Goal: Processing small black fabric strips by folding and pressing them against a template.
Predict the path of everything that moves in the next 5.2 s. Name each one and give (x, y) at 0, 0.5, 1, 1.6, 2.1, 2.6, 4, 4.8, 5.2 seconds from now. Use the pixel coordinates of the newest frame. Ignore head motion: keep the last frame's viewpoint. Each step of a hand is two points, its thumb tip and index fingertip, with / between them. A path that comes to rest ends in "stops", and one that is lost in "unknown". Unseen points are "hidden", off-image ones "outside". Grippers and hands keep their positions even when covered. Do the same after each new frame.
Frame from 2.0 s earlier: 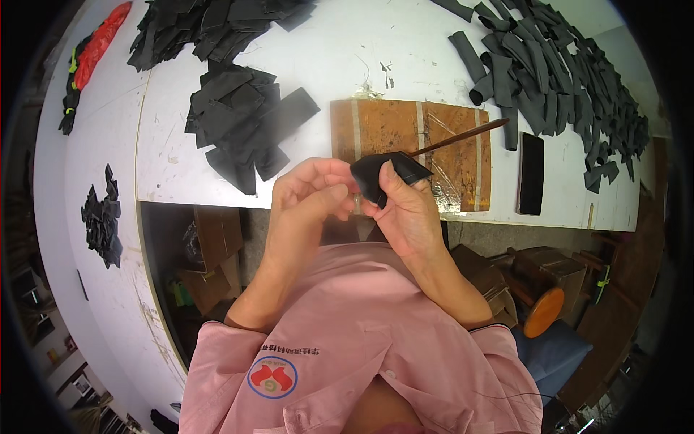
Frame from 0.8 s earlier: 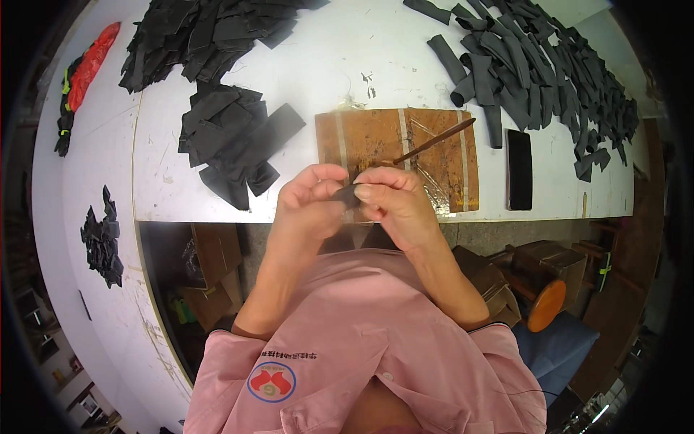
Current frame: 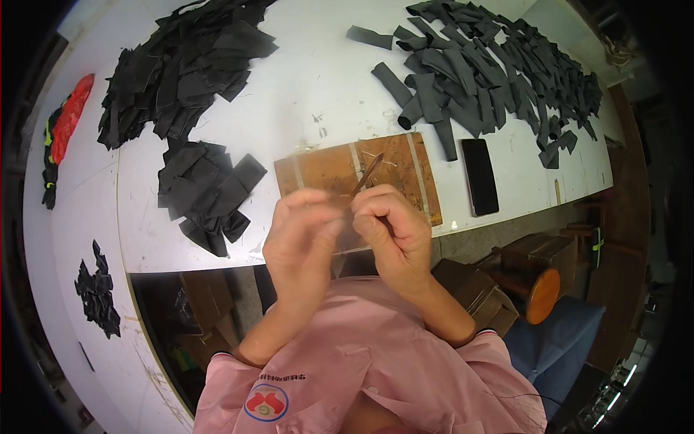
black fabric sleeve: (348, 222) (365, 168) (356, 173) (363, 181) (346, 177) (379, 175) (437, 92) stops
black fabric sleeve: (241, 181) (241, 181) (241, 181) (241, 181) (241, 181) (241, 181) (337, 179) (339, 177) (313, 188)
left hand: (338, 220)/(333, 208) (332, 159)/(360, 142) (343, 172)/(356, 145) (356, 170)/(353, 145) (356, 183)/(351, 157) (380, 165)/(380, 149) (263, 200)/(272, 182) (295, 219)/(295, 211) (300, 224)/(297, 221)
right hand: (360, 217)/(364, 218) (383, 150)/(373, 172) (373, 151)/(370, 174) (367, 163)/(365, 178) (365, 193)/(382, 187) (368, 184)/(382, 185) (317, 185)/(313, 183) (317, 185)/(310, 195) (309, 232)/(316, 211)

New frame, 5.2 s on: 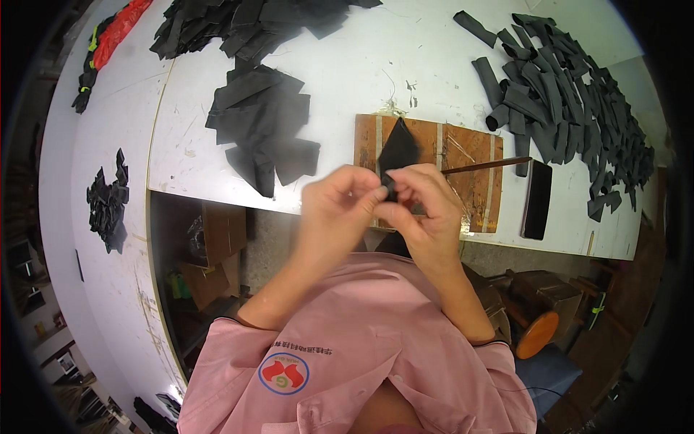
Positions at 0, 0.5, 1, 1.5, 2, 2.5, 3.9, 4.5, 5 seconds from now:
black fabric sleeve: (397, 155) (367, 157) (408, 238) (552, 254) (508, 174) (550, 191) (488, 162) (511, 170) (507, 175)
left hand: (378, 188)/(376, 185) (371, 195)/(373, 173) (410, 237)/(432, 200) (501, 196)/(533, 173) (466, 147)/(489, 138) (513, 152)/(514, 114) (452, 154)/(452, 153) (493, 170)/(499, 141) (502, 184)/(504, 172)
right hand: (386, 201)/(400, 181) (391, 186)/(387, 185) (429, 193)/(424, 201) (539, 171)/(531, 184) (500, 151)/(486, 158) (515, 137)/(498, 148) (454, 175)/(468, 176) (465, 175)/(473, 166) (463, 180)/(466, 170)

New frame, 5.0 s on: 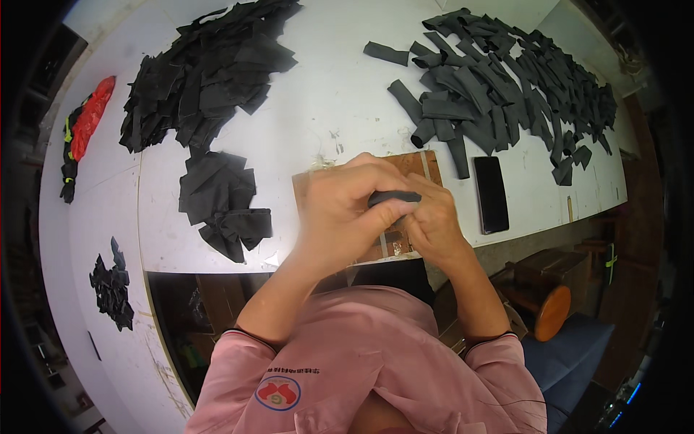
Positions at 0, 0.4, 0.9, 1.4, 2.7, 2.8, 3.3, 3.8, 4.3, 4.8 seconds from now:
black fabric sleeve: (394, 197) (378, 193) (360, 196) (463, 142) hidden hidden hidden hidden hidden hidden
black fabric sleeve: (250, 224) (250, 224) (250, 224) (250, 224) (331, 222) (330, 219) (337, 212) (338, 209) (309, 227) (309, 217)
left hand: (402, 204)/(402, 192) (338, 175)/(355, 169) (335, 191)/(339, 186) (317, 201)/(313, 193) (287, 232)/(303, 223) (297, 235)/(308, 234) (308, 250)/(306, 232) (304, 240)/(302, 232) (298, 241)/(293, 236) (294, 235)/(291, 221)
right hand: (387, 207)/(388, 197) (383, 210)/(384, 193) (372, 209)/(391, 210) (447, 158)/(426, 183) (325, 217)/(326, 208) (326, 217)/(325, 212) (322, 224)/(320, 218) (321, 217)/(317, 224) (317, 242)/(317, 236) (312, 236)/(315, 249)

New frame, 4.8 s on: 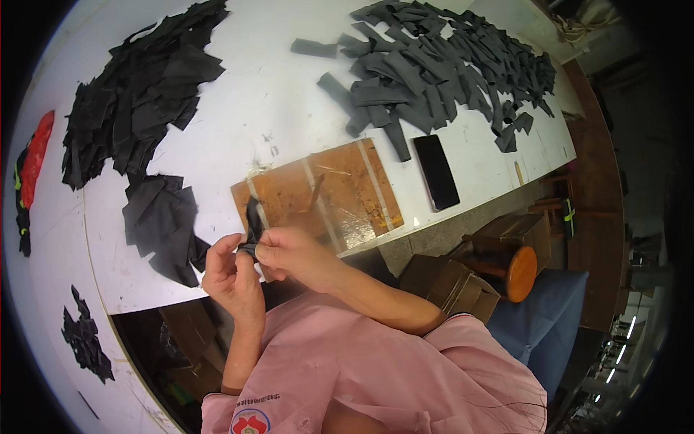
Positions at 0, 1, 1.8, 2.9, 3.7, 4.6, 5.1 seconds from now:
black fabric sleeve: (253, 228) (316, 186) (323, 189) (310, 188) (304, 187) hidden hidden
left hand: (240, 249)/(235, 235) (284, 186)/(304, 154) (310, 191)/(308, 161) (267, 180)/(286, 173) (273, 178)/(284, 173) (184, 247)/(179, 246) (229, 233)/(235, 243)
right hand: (258, 247)/(264, 259) (327, 172)/(330, 189) (322, 176)/(328, 182) (308, 205)/(331, 201) (310, 205)/(331, 202) (309, 237)/(304, 239) (257, 230)/(241, 247)

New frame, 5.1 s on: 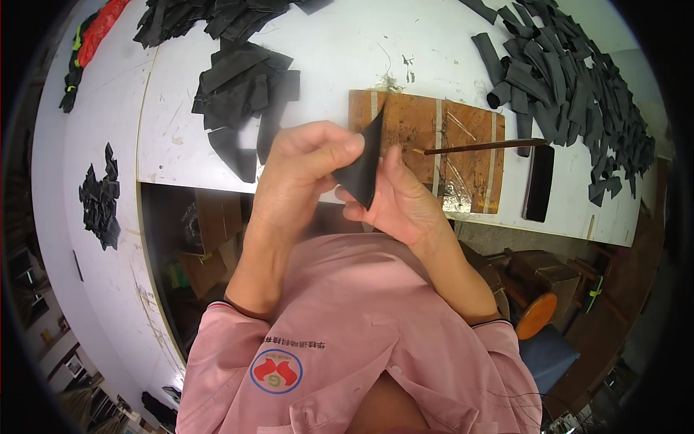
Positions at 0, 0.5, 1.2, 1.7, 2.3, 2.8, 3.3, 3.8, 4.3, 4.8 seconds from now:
black fabric sleeve: (363, 161) (388, 145) (385, 153) (375, 168) (365, 138) (385, 216) (467, 186) (479, 141) (480, 150) (494, 137)
left hand: (354, 138)/(353, 153) (343, 165)/(350, 151) (353, 162)/(355, 160) (363, 171)/(360, 167) (361, 172)/(365, 151) (379, 216)/(410, 163) (458, 178)/(465, 154) (451, 111)/(477, 97) (473, 126)/(473, 96) (486, 125)/(489, 89)
right hand: (386, 149)/(351, 159) (396, 141)/(379, 136) (400, 138)/(378, 150) (374, 177)/(381, 165) (382, 172)/(383, 175) (406, 178)/(403, 190) (480, 179)/(495, 182) (511, 124)/(495, 149) (499, 118)/(484, 136) (507, 106)/(495, 129)

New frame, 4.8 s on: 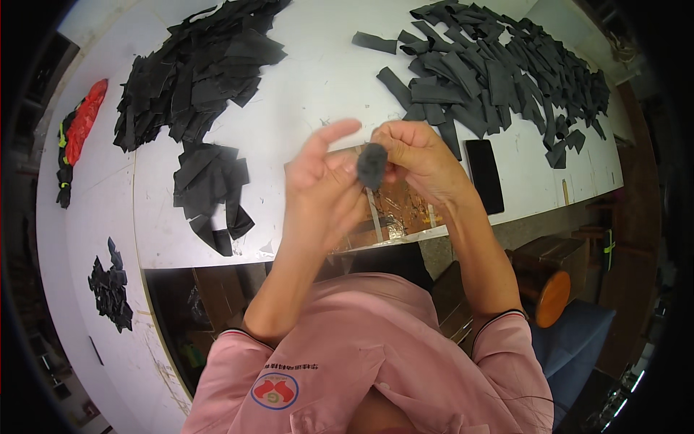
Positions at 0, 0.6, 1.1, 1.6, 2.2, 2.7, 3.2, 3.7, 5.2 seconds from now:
black fabric sleeve: (372, 165) (346, 168) (374, 168) (364, 161) (375, 168) (360, 171) (381, 174) (357, 175) (474, 31)
left hand: (350, 162)/(357, 128) (319, 166)/(339, 136) (357, 169)/(359, 155) (378, 170)/(379, 151) (375, 178)/(381, 168) (371, 180)/(371, 167) (370, 174)/(371, 156) (327, 165)/(338, 155) (235, 179)/(219, 173)
right hand: (376, 134)/(376, 157) (354, 144)/(356, 165) (373, 161)/(384, 158) (368, 183)/(376, 173) (360, 189)/(363, 178) (363, 190)/(368, 180) (362, 187)/(373, 184) (360, 195)/(376, 191) (469, 56)/(433, 72)

